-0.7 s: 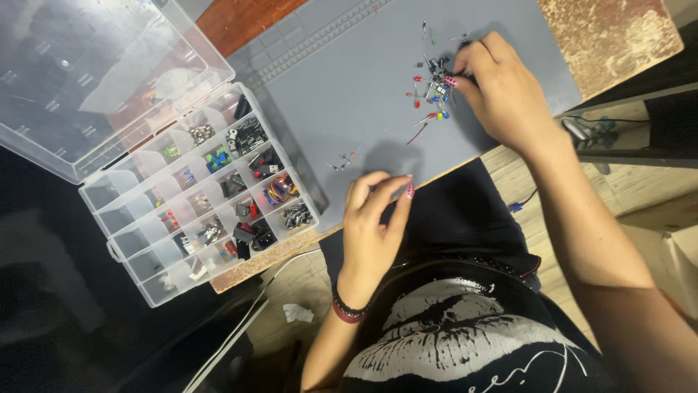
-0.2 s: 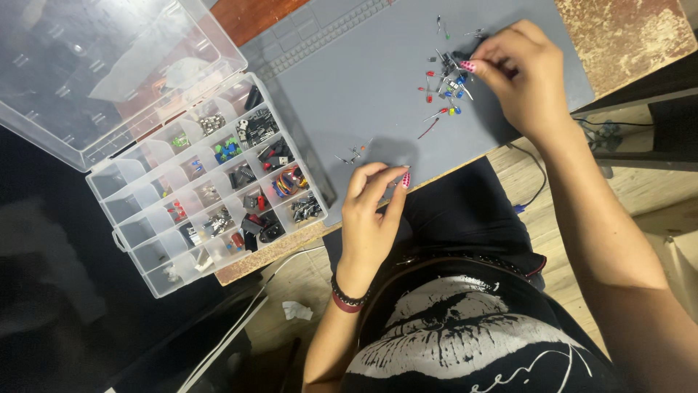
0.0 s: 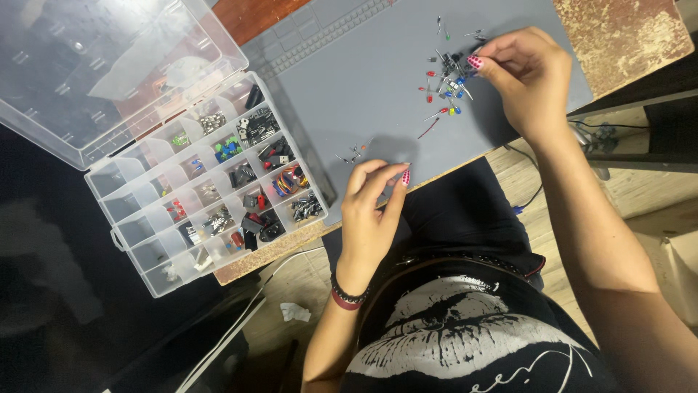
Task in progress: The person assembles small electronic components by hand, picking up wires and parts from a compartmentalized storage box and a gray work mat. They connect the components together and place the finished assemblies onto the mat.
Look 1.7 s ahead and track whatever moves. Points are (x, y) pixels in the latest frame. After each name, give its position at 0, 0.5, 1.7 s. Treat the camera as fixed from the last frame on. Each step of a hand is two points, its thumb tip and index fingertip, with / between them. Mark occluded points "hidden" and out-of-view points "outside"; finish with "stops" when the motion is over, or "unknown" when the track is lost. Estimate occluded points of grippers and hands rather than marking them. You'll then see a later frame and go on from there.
small clear LED with wire legs: (470, 57) (418, 90) (350, 198)
left hand: (401, 181)/(406, 167) (384, 150)/(398, 137) (304, 237)/(307, 228)
right hand: (472, 59)/(482, 53) (431, 100)/(438, 93) (341, 206)/(356, 199)

